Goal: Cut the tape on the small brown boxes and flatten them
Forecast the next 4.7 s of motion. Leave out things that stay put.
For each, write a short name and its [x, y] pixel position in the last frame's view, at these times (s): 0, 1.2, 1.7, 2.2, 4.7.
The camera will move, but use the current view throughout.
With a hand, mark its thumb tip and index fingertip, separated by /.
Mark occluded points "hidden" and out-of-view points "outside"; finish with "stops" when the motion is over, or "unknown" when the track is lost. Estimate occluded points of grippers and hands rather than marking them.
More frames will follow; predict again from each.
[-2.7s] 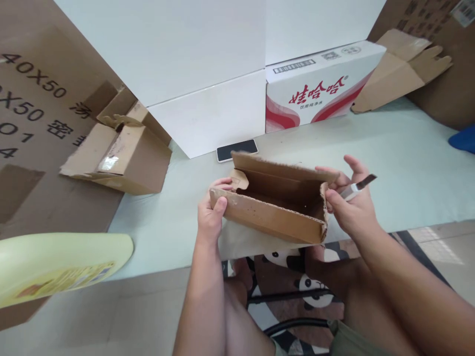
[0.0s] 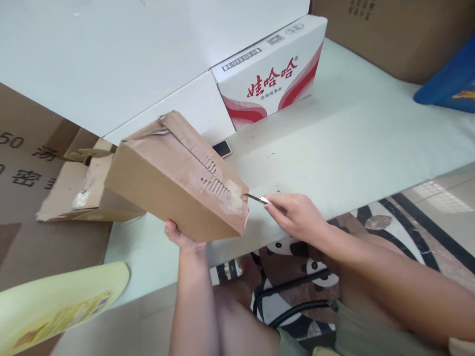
small brown cardboard box: [178, 180] [193, 183] hidden hidden [239, 175]
white utility knife: [267, 202] [265, 204] [277, 192] [268, 206] [295, 198]
left hand: [165, 220]/[178, 198] [183, 219]/[188, 199] unknown
right hand: [267, 205]/[268, 214] [265, 206]/[261, 209] [274, 196]/[269, 195] [271, 210]/[253, 199] [260, 198]/[258, 178]

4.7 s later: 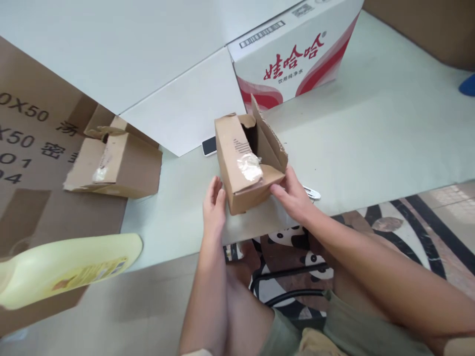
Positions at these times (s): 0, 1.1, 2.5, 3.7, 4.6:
small brown cardboard box: [249, 160] [229, 167] [237, 193] outside outside
small brown cardboard box: [117, 164] [117, 164] [117, 164] [117, 164] [109, 181]
left hand: [220, 194]/[214, 179] [203, 193]/[206, 184] [187, 188]/[198, 190] [170, 196]/[172, 198] [125, 229]/[131, 231]
right hand: [267, 186]/[267, 165] [256, 198]/[255, 176] [295, 168]/[289, 180] unknown

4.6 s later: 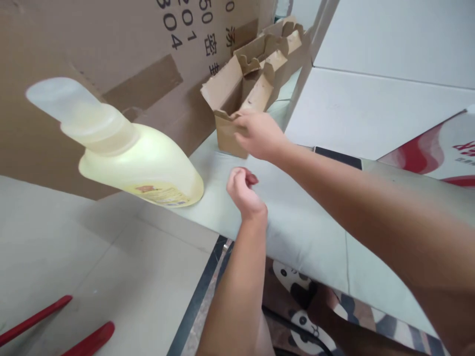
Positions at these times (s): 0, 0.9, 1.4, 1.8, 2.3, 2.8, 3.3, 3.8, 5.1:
small brown cardboard box: [236, 109] [364, 236] [343, 202] [373, 212] [343, 177] [334, 176] [336, 186] stops
white utility knife: [448, 280] [448, 280] [448, 280] [448, 280] [441, 257] [468, 272] [456, 273] [470, 280] outside
left hand: [240, 171]/[245, 179] [358, 197]/[348, 173] [319, 170]/[318, 164] [344, 208]/[343, 212] [349, 191]/[340, 182] [338, 193]/[328, 186] [347, 201]/[331, 191] [350, 200]/[333, 188] [337, 189]/[339, 191]
right hand: [241, 135]/[234, 134] outside/[462, 274] [467, 293]/[401, 251] outside [424, 257]/[412, 255] [445, 269]/[405, 260] [433, 271]/[411, 279] [445, 280]/[439, 296] [456, 269]/[442, 241]

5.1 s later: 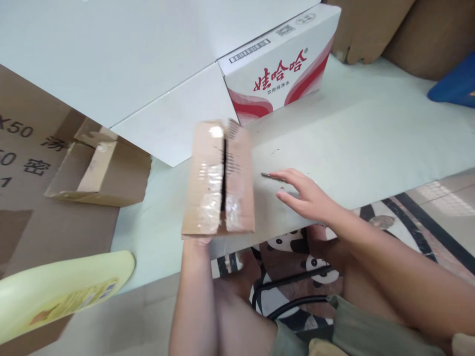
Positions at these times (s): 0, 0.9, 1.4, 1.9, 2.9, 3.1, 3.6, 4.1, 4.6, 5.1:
small brown cardboard box: [220, 180] [210, 182] [243, 244] [246, 227] [254, 234] [240, 213] [238, 203] [226, 187] [234, 178] [244, 191]
white utility knife: [276, 177] [294, 184] stops
left hand: [195, 195]/[206, 190] [179, 203]/[175, 203] unknown
right hand: [276, 192]/[267, 176] [259, 216]/[244, 205] [278, 204]/[262, 188] [272, 197]/[265, 174] [282, 180]/[283, 156] [285, 178]/[280, 162] [276, 187]/[271, 170] [280, 176]/[272, 174] [252, 218]/[250, 206] unknown

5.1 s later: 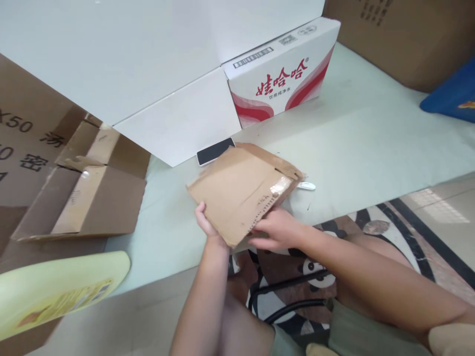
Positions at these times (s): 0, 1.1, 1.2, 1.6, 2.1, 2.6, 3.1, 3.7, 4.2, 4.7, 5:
small brown cardboard box: [243, 193] [423, 115] [458, 99] [344, 59] stops
small brown cardboard box: [89, 203] [89, 203] [89, 203] [89, 203] [89, 203] [91, 208] [163, 208] [237, 209] [232, 224] [241, 227] [244, 232]
left hand: [203, 201]/[215, 191] [182, 203]/[196, 185] [180, 205]/[196, 187] [188, 198]/[208, 188] [162, 211]/[173, 208] [124, 231]/[131, 230] [77, 284]/[88, 274] [168, 200]/[179, 184] [139, 216]/[167, 198] [161, 204]/[171, 207] [168, 201]/[174, 213]

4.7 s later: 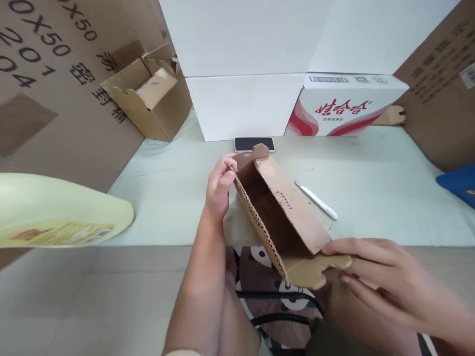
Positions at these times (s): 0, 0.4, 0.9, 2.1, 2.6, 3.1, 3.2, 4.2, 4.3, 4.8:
small brown cardboard box: [281, 218] [283, 223] [295, 200] [259, 173] [257, 170] [236, 161] [236, 162] [232, 167] [236, 172] [219, 157]
white utility knife: [318, 201] [318, 201] [318, 201] [318, 201] [318, 201] [314, 187] [315, 192] [305, 197] stops
left hand: [233, 165]/[232, 172] [241, 165]/[236, 178] [237, 168]/[243, 174] [233, 165]/[234, 165] [250, 178]/[251, 180] [231, 171]/[237, 169] [232, 172]/[236, 169] [236, 178]/[236, 174] [239, 181]/[237, 175] [228, 170]/[231, 162]
right hand: [350, 272]/[335, 280] [348, 279]/[331, 278] [329, 226]/[333, 214] [330, 206]/[315, 179] [324, 203]/[309, 194] [317, 194]/[311, 199] [321, 194]/[309, 198] [312, 203]/[299, 199] [311, 204]/[298, 200] [315, 204]/[302, 202]

